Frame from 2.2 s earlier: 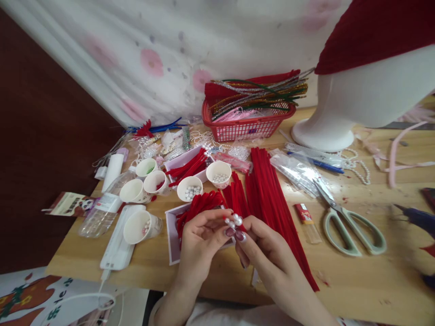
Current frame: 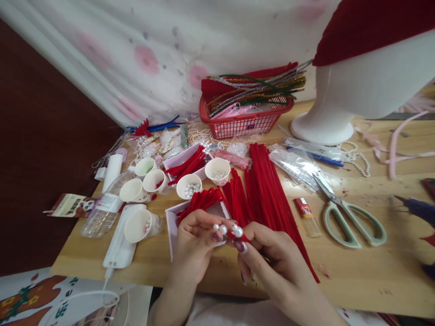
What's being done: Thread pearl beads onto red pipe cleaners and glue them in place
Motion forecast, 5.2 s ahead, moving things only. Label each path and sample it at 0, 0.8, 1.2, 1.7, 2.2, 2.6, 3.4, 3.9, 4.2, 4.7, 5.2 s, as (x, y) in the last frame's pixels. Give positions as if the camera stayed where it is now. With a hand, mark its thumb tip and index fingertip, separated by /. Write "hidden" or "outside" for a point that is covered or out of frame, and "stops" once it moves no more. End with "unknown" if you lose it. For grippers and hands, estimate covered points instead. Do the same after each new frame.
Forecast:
red pipe cleaner piece with pearl tips: (231, 234) (234, 241) (233, 244) (235, 242) (236, 242) (235, 243) (237, 242) (238, 239) (239, 239) (238, 236) (238, 234)
left hand: (222, 231)/(216, 226) (224, 241)/(215, 236) (223, 248)/(212, 241) (227, 243)/(220, 236) (225, 243)/(219, 236) (226, 244)/(218, 237) (230, 242)/(224, 234) (229, 235)/(227, 229) (231, 235)/(226, 230) (237, 235)/(229, 229) (229, 230)/(230, 224)
right hand: (236, 242)/(241, 268) (239, 248)/(246, 278) (240, 250)/(246, 280) (240, 251)/(248, 279) (243, 251)/(255, 282) (242, 252)/(254, 284) (244, 251)/(250, 281) (245, 248)/(247, 274) (246, 246)/(248, 273) (243, 243)/(246, 269) (243, 242)/(252, 270)

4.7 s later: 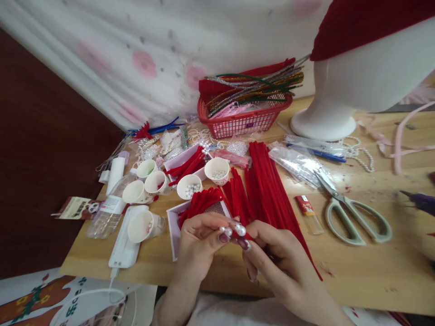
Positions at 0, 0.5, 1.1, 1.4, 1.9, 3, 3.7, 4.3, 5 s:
red pipe cleaner piece with pearl tips: (236, 234) (236, 232) (238, 232) (235, 228) (234, 226) (240, 219) (240, 219) (239, 216) (245, 217)
left hand: (234, 233)/(226, 227) (226, 228)/(227, 222) (232, 236)/(231, 215) (236, 232)/(234, 218) (234, 223)/(235, 218) (234, 217)/(234, 218) (240, 216)/(240, 212) (230, 216)/(228, 207) (233, 214)/(235, 216)
right hand: (241, 241)/(245, 266) (241, 240)/(251, 267) (242, 238)/(248, 266) (234, 236)/(240, 261) (235, 232)/(239, 264) (238, 224)/(238, 245) (234, 224)/(242, 256) (234, 221)/(238, 242) (235, 222)/(229, 233)

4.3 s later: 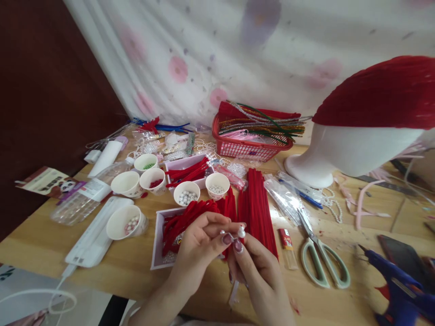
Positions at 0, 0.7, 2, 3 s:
red pipe cleaner piece with pearl tips: (239, 235) (244, 238) (241, 239) (226, 266)
blue hot glue gun: (404, 290) (404, 290) (404, 290) (420, 299)
left hand: (234, 234)/(229, 225) (236, 233)/(232, 235) (251, 249)/(254, 241) (233, 276)/(228, 259)
right hand: (235, 240)/(230, 262) (234, 240)/(223, 250) (240, 245)/(241, 246) (383, 275)/(383, 283)

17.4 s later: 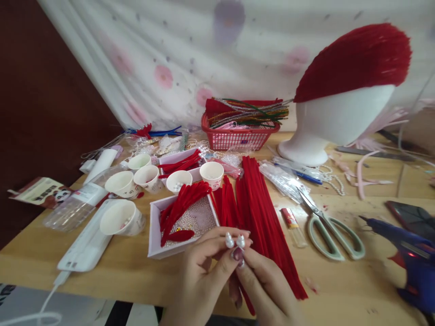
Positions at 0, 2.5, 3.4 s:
red pipe cleaner piece with pearl tips: (235, 246) (226, 246) (237, 263)
left hand: (242, 244)/(249, 243) (235, 246)/(239, 244) (228, 265)/(250, 266)

